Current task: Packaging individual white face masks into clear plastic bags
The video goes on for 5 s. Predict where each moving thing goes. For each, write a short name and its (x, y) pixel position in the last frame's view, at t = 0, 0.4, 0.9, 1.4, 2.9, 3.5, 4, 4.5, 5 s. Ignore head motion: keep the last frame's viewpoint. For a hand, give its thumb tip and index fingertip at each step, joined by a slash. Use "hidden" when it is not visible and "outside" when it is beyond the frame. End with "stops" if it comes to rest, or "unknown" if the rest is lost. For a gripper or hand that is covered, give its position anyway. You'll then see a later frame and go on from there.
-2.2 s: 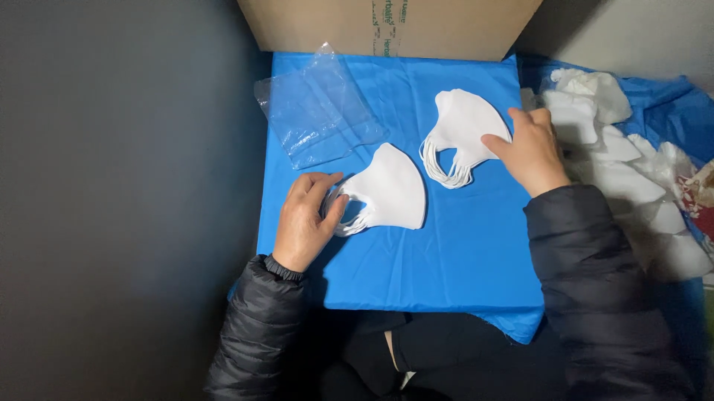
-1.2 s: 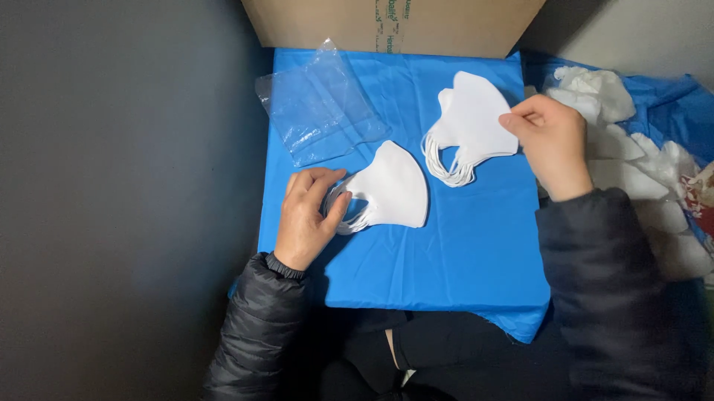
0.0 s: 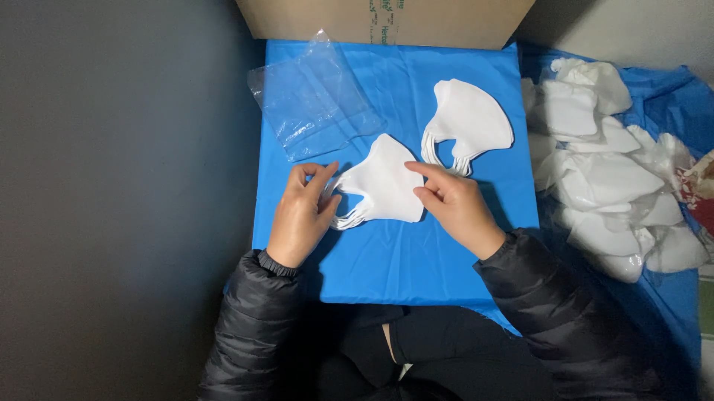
white face mask: (472, 116) (472, 116) (472, 116) (469, 115) (385, 182) (395, 155) stops
left hand: (334, 200)/(335, 167) (343, 196)/(333, 167) (341, 184)/(327, 158) (340, 185)/(331, 162) (347, 198)/(341, 172) (346, 192)/(344, 166) (344, 194)/(340, 167) (345, 199)/(328, 165) (339, 196)/(330, 168)
right hand: (419, 190)/(407, 168) (443, 172)/(440, 168) (487, 131)/(506, 102) (492, 127)/(500, 107) (412, 191)/(403, 174) (488, 140)/(511, 106) (487, 140)/(501, 109) (487, 137)/(500, 108) (486, 139)/(493, 116)

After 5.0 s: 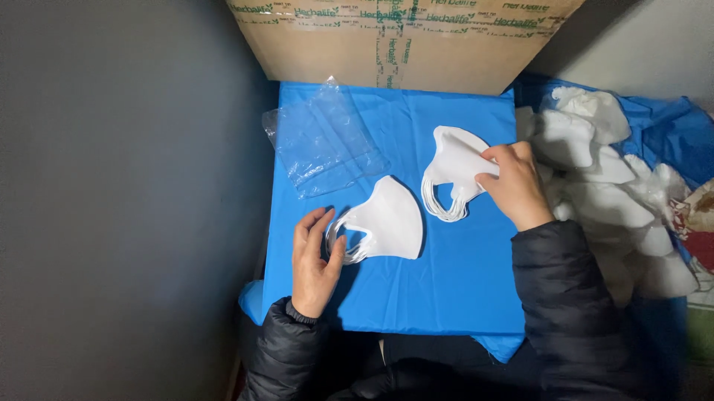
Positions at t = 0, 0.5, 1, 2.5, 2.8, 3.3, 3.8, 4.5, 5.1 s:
white face mask: (464, 163) (464, 160) (424, 230) (391, 218) (391, 218) (391, 218) (391, 218) hidden hidden
white face mask: hidden hidden (464, 160) (464, 160) (463, 160) (463, 160) (460, 160) (400, 213) (387, 218)
left hand: (341, 236)/(334, 210) (344, 242)/(335, 215) (382, 260)/(339, 197) (345, 236)/(334, 214) (344, 235)/(336, 215) (343, 234)/(335, 215) (342, 239)/(332, 215) (364, 247)/(359, 215) (341, 240)/(336, 215)
right hand: (480, 178)/(487, 156) (481, 177)/(495, 142) (462, 229)/(462, 229) (472, 172)/(495, 144) (471, 174)/(486, 145) (470, 172)/(478, 141) (470, 177)/(476, 142) (422, 235)/(422, 210) (414, 226)/(404, 214)

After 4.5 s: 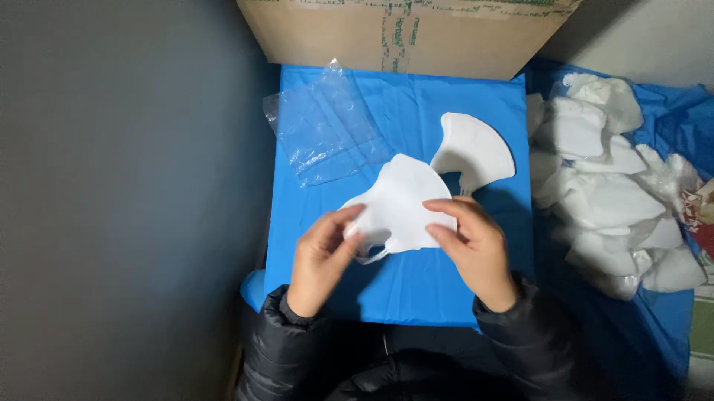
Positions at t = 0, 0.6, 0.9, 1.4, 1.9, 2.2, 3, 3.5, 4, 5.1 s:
white face mask: (406, 205) (392, 210) (392, 210) (396, 210) (396, 210) (396, 210) hidden hidden hidden hidden
white face mask: (476, 148) (476, 148) (476, 148) (476, 148) (472, 150) (473, 149) (433, 208) (396, 207) (391, 210) (390, 201)
left hand: (368, 240)/(364, 207) (344, 232)/(339, 207) (341, 229)/(341, 207) (348, 223)/(337, 201) (346, 223)/(337, 201) (346, 223)/(337, 202) (390, 248)/(352, 179) (342, 229)/(340, 203) (341, 230)/(342, 204) (351, 226)/(339, 200)
right hand: (429, 229)/(429, 202) (420, 218)/(410, 206) (419, 220)/(410, 206) (490, 165)/(507, 137) (485, 164)/(499, 134) (486, 161)/(499, 141) (471, 223)/(468, 218) (426, 215)/(427, 185) (417, 216)/(405, 199) (485, 165)/(500, 140)

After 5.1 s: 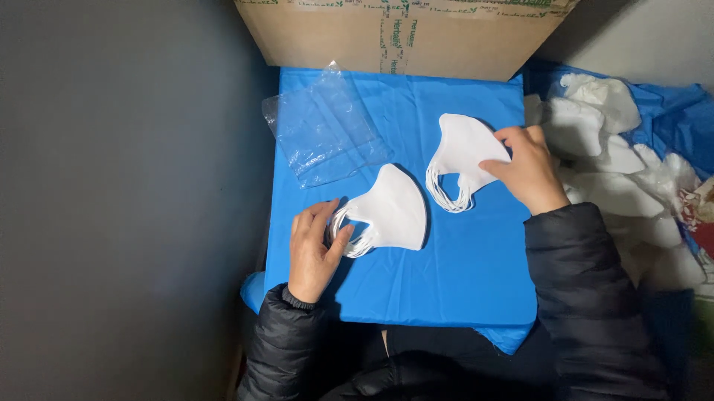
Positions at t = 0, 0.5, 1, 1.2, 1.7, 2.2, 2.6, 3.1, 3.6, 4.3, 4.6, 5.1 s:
white face mask: (471, 149) (442, 216) (395, 208) (393, 210) (393, 210) (393, 210) (393, 210) (393, 210) (393, 210) hidden hidden hidden
white face mask: hidden (472, 148) (472, 148) (472, 148) (472, 148) (468, 147) (468, 147) (465, 148) (436, 203) (395, 207) stops
left hand: (351, 227)/(339, 201) (389, 255)/(349, 186) (339, 226)/(336, 201) (342, 230)/(336, 205) (349, 226)/(332, 199) (345, 222)/(332, 200) (346, 222)/(333, 201) (347, 227)/(332, 200) (389, 239)/(344, 169) (344, 223)/(336, 200) (350, 228)/(336, 200) (351, 228)/(336, 203)
right hand: (484, 165)/(499, 140) (481, 219)/(476, 216) (423, 217)/(422, 188) (418, 214)/(410, 194) (437, 204)/(430, 190) (476, 162)/(492, 134) (476, 162)/(485, 145) (479, 161)/(488, 135) (454, 208)/(447, 205) (420, 200)/(410, 193) (419, 202)/(406, 194) (438, 192)/(432, 180)

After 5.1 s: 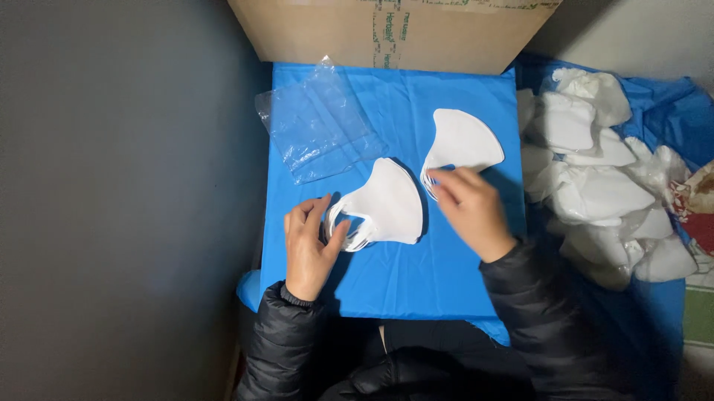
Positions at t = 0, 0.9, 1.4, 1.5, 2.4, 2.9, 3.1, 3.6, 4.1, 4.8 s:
white face mask: (465, 140) (462, 142) (463, 133) (461, 138) (386, 202) stops
left hand: (346, 224)/(331, 199) (342, 221)/(329, 199) (348, 226)/(326, 193) (353, 228)/(330, 189) (331, 217)/(330, 193) (338, 224)/(331, 200) stops
right hand: (433, 186)/(427, 174) (475, 154)/(486, 133) (481, 149)/(491, 128) (476, 157)/(483, 116) (411, 203)/(401, 189) (412, 203)/(406, 190) (456, 164)/(455, 149) (471, 150)/(490, 119) (474, 155)/(486, 133) (474, 152)/(481, 112)

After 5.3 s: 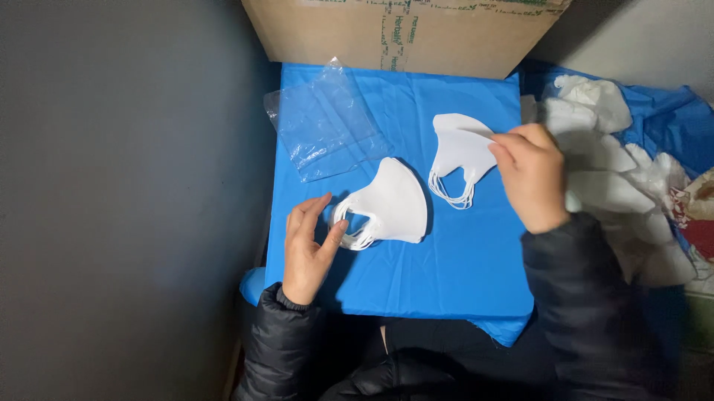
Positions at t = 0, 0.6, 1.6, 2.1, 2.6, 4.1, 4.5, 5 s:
white face mask: (465, 148) (403, 200) (394, 203) (397, 202) (397, 202) hidden hidden hidden
white face mask: hidden (467, 144) (467, 144) (467, 144) (463, 144) (415, 204) (396, 200) (393, 201)
left hand: (345, 223)/(330, 195) (347, 225)/(328, 190) (345, 222)/(338, 196) (349, 215)/(334, 192) (349, 216)/(336, 192) (373, 235)/(346, 183) (336, 216)/(334, 192) (341, 225)/(341, 196)
right hand: (492, 142)/(494, 140) (438, 205)/(432, 189) (426, 205)/(410, 191) (483, 156)/(496, 123) (483, 149)/(489, 124) (448, 211)/(446, 203) (420, 209)/(420, 181) (413, 211)/(402, 198)

